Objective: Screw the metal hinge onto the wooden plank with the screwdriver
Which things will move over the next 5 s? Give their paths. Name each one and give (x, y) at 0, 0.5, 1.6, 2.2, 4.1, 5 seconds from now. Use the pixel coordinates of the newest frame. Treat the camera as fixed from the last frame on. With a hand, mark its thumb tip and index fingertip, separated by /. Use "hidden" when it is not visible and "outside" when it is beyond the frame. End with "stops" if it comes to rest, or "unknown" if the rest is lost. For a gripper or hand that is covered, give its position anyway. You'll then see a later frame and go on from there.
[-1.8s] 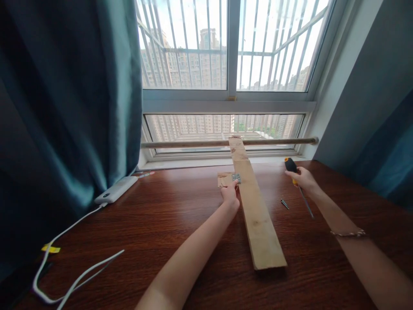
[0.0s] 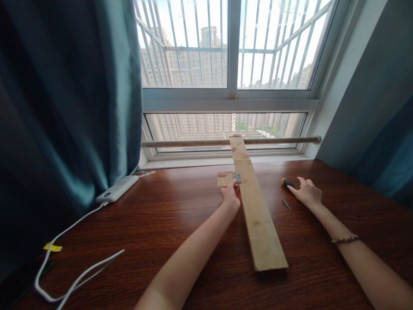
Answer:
black and yellow screwdriver: (294, 190) (294, 190) (294, 190) (294, 190) (298, 195) (269, 156)
small metal screw: (286, 203) (286, 203) (261, 177) (239, 172) hidden hidden
right hand: (290, 185)/(297, 179) (283, 199)/(284, 199) (262, 173)/(264, 174) (240, 168)/(240, 168) (290, 188)/(297, 184) (273, 153)/(273, 153)

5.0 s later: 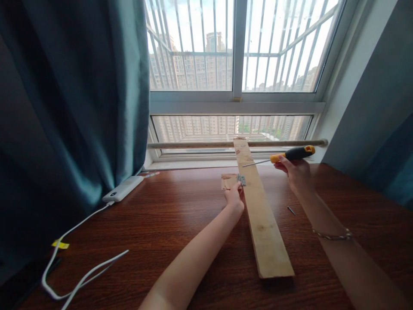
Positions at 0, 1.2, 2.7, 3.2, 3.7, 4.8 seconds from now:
black and yellow screwdriver: (276, 158) (262, 166) (255, 162) (256, 166) (257, 165) (264, 161)
right hand: (279, 156)/(279, 156) (262, 166)/(264, 163) (255, 161)/(262, 156) (254, 160)/(261, 161) (257, 160)/(267, 158) (267, 154)/(274, 155)

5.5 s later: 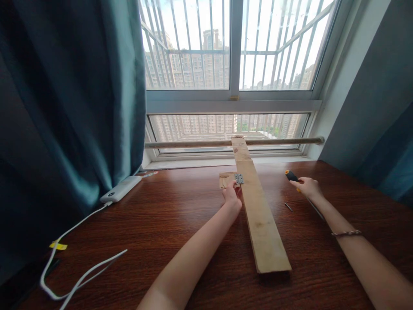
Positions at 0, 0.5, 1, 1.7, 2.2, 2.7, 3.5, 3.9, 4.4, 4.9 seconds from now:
small metal screw: (288, 207) (288, 207) (288, 207) (288, 207) (288, 207) (286, 205) (243, 176) (242, 180) stops
right hand: (292, 182)/(296, 183) (293, 187)/(296, 188) (293, 189)/(296, 188) (290, 189)/(298, 187) (286, 185)/(290, 182) (284, 208)/(288, 204) (244, 176)/(245, 175) (243, 179)/(241, 178) (241, 181)/(239, 182) (242, 177)/(241, 173)

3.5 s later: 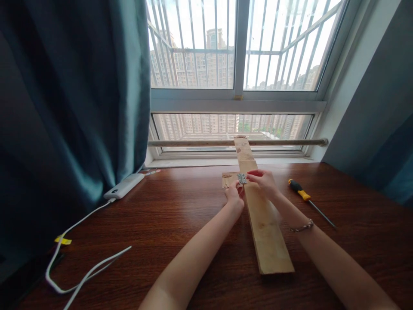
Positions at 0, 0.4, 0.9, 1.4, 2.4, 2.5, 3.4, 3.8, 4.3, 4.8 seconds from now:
black and yellow screwdriver: (305, 195) (305, 195) (305, 195) (305, 195) (304, 187) (304, 186) (267, 163) (266, 163) (261, 165) (259, 164)
right hand: (247, 176)/(247, 174) (245, 179)/(243, 177) (244, 180)/(242, 182) (244, 177)/(244, 173) unknown

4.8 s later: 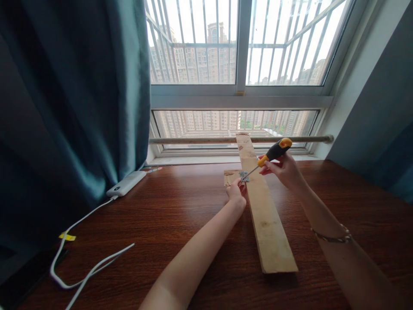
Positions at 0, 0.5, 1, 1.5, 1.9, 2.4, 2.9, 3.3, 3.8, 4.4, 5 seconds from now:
right hand: (263, 160)/(269, 155) (257, 162)/(270, 157) (257, 164)/(265, 163) (259, 168)/(264, 167) (264, 160)/(268, 164) (262, 164)/(268, 160) (263, 158)/(266, 160) (263, 159)/(265, 159) (262, 160)/(266, 168) (257, 163)/(261, 167) (258, 163)/(259, 163)

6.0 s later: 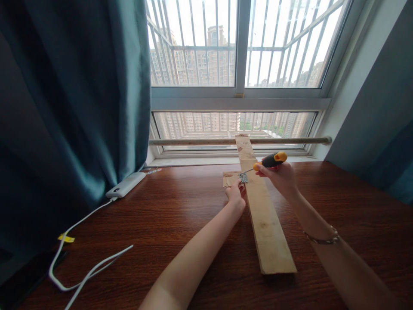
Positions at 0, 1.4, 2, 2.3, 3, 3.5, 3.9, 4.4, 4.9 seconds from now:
black and yellow screwdriver: (257, 166) (265, 164) stops
right hand: (256, 165)/(260, 165) (263, 161)/(268, 162) (267, 159)/(270, 165) (266, 160)/(269, 165) (261, 160)/(267, 165) (262, 166)/(268, 163) (262, 160)/(269, 166) (262, 159)/(268, 166) (262, 163)/(266, 158)

